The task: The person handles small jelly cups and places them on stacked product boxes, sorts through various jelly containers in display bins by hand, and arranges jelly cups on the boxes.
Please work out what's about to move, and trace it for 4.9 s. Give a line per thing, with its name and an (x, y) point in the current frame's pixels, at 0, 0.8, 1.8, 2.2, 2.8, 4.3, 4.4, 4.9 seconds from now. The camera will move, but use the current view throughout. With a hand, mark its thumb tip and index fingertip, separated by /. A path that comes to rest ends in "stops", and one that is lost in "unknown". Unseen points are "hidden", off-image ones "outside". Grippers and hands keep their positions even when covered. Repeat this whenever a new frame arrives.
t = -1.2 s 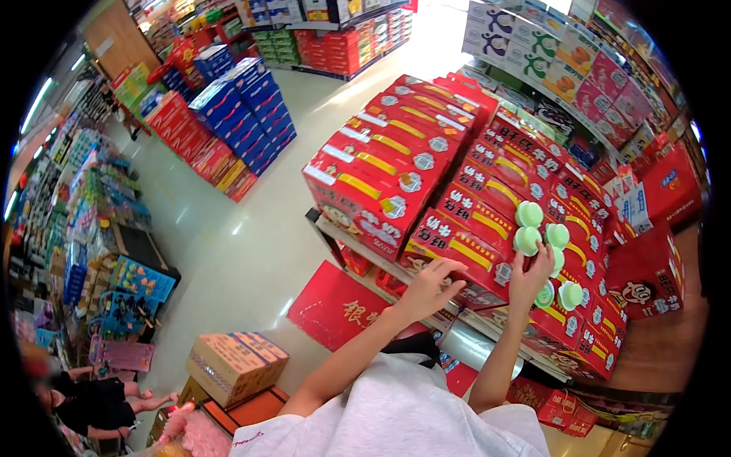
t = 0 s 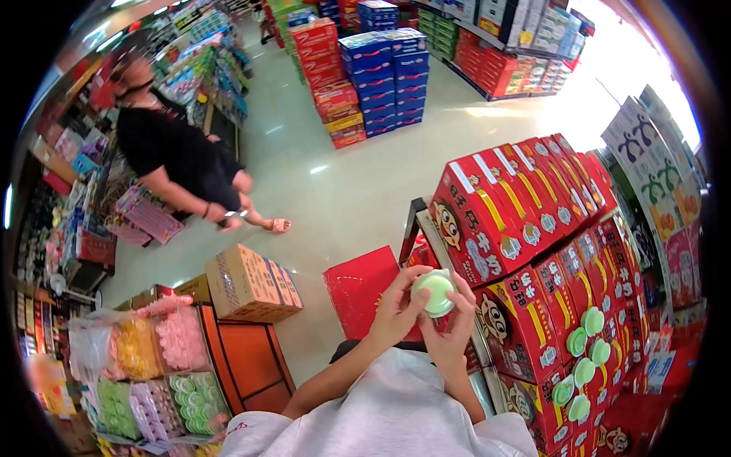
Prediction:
green jelly cup: (434, 292) (376, 327) (352, 360) (336, 378) (304, 372) (272, 409) (258, 411) (220, 426)
left hand: (428, 289)/(429, 269) (346, 326)/(368, 303) (326, 366)/(347, 331) (326, 415)/(335, 351) (306, 401)/(297, 345) (272, 432)/(255, 371) (258, 435)/(240, 376) (225, 442)/(201, 402)
right hand: (419, 310)/(449, 291) (378, 338)/(392, 314) (346, 386)/(379, 343) (330, 409)/(365, 360) (293, 397)/(319, 352) (272, 437)/(290, 397) (262, 436)/(277, 397) (226, 445)/(231, 414)

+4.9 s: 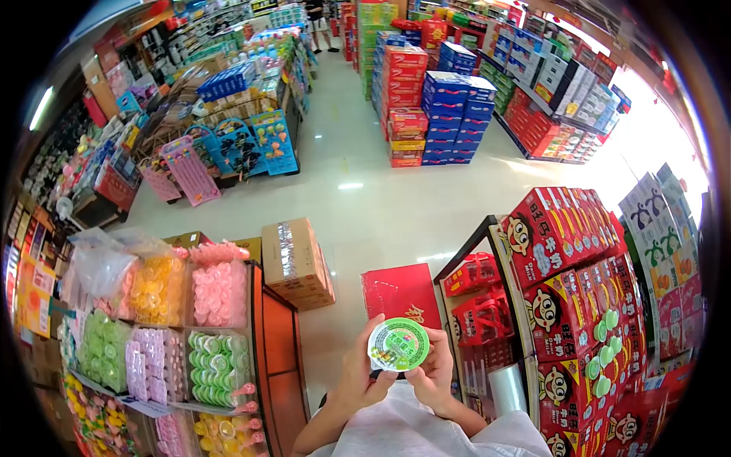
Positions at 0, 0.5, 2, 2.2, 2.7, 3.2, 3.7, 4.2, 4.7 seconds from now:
green jelly cup: (399, 344) (330, 381) (224, 320) (223, 324) (221, 349) (223, 360) (224, 362) (221, 360) (217, 363)
left hand: (398, 365)/(376, 317) (332, 398)/(311, 356) (228, 330)/(216, 315) (223, 332)/(214, 320) (222, 355)/(212, 348) (225, 365)/(217, 364) (227, 370)/(221, 371) (224, 364)/(215, 368) (221, 326)/(214, 324)
right hand: (402, 368)/(418, 327) (345, 398)/(352, 367) (243, 326)/(238, 316) (237, 331)/(236, 320) (227, 354)/(224, 339) (224, 365)/(227, 354) (224, 367)/(226, 352) (223, 361)/(224, 347) (216, 328)/(216, 322)

